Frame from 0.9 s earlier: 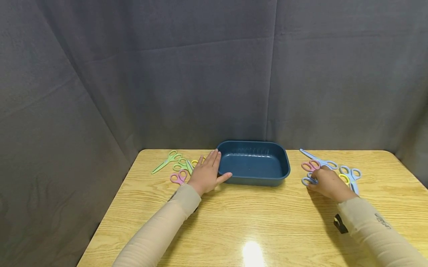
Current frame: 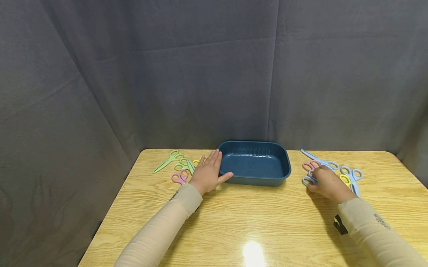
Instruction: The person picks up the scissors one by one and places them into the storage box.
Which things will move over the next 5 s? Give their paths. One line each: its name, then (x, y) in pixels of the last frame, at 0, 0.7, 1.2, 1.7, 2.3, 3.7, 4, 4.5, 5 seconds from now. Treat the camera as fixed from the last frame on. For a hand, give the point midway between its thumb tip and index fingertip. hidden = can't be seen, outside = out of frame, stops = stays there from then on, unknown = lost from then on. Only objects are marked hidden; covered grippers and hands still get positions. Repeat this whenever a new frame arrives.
light blue scissors: (313, 180) (309, 168) (296, 154) (280, 150) (264, 151) (255, 164) (255, 165) (254, 168) (252, 170)
right hand: (306, 182) (301, 165) (288, 153) (273, 148) (258, 148) (249, 162) (249, 165) (249, 167) (248, 169)

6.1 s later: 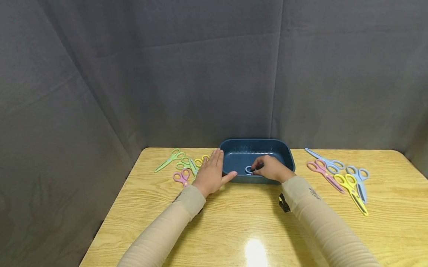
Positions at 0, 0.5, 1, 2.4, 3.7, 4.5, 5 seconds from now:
right hand: (251, 169) (252, 169) (252, 167) (266, 163) (309, 164) (316, 172) (314, 177)

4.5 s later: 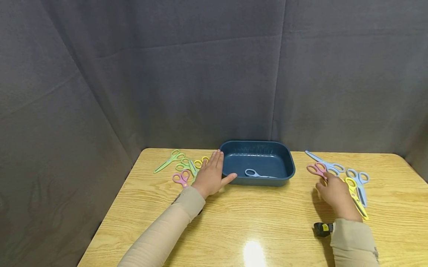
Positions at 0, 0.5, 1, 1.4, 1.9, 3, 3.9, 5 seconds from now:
pink scissors: (323, 174) (316, 177) (313, 185) (312, 186) (311, 184) (311, 182) (312, 172) (295, 160)
right hand: (316, 174) (314, 179) (311, 182) (310, 184) (308, 183) (309, 181) (310, 173) (295, 161)

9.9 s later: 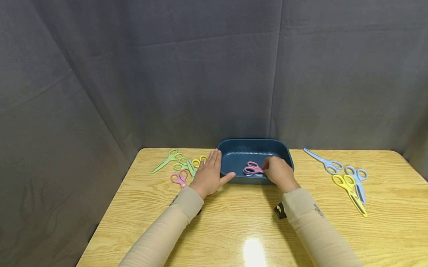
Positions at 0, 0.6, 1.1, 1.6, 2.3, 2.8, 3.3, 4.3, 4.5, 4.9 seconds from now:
right hand: (262, 168) (262, 165) (261, 162) (269, 168) (296, 165) (309, 170) (324, 173) (339, 185) stops

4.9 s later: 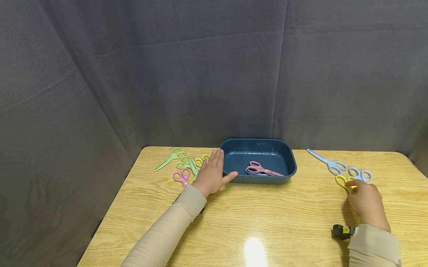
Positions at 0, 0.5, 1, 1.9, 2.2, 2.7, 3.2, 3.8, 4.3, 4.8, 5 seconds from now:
yellow scissors: (348, 185) (345, 187) (340, 188) (331, 188) (330, 185) (329, 180) (324, 175) (317, 172) (306, 168) (303, 166) (301, 167)
right hand: (345, 185) (340, 187) (334, 186) (326, 186) (325, 183) (323, 179) (318, 175) (311, 173) (304, 170) stops

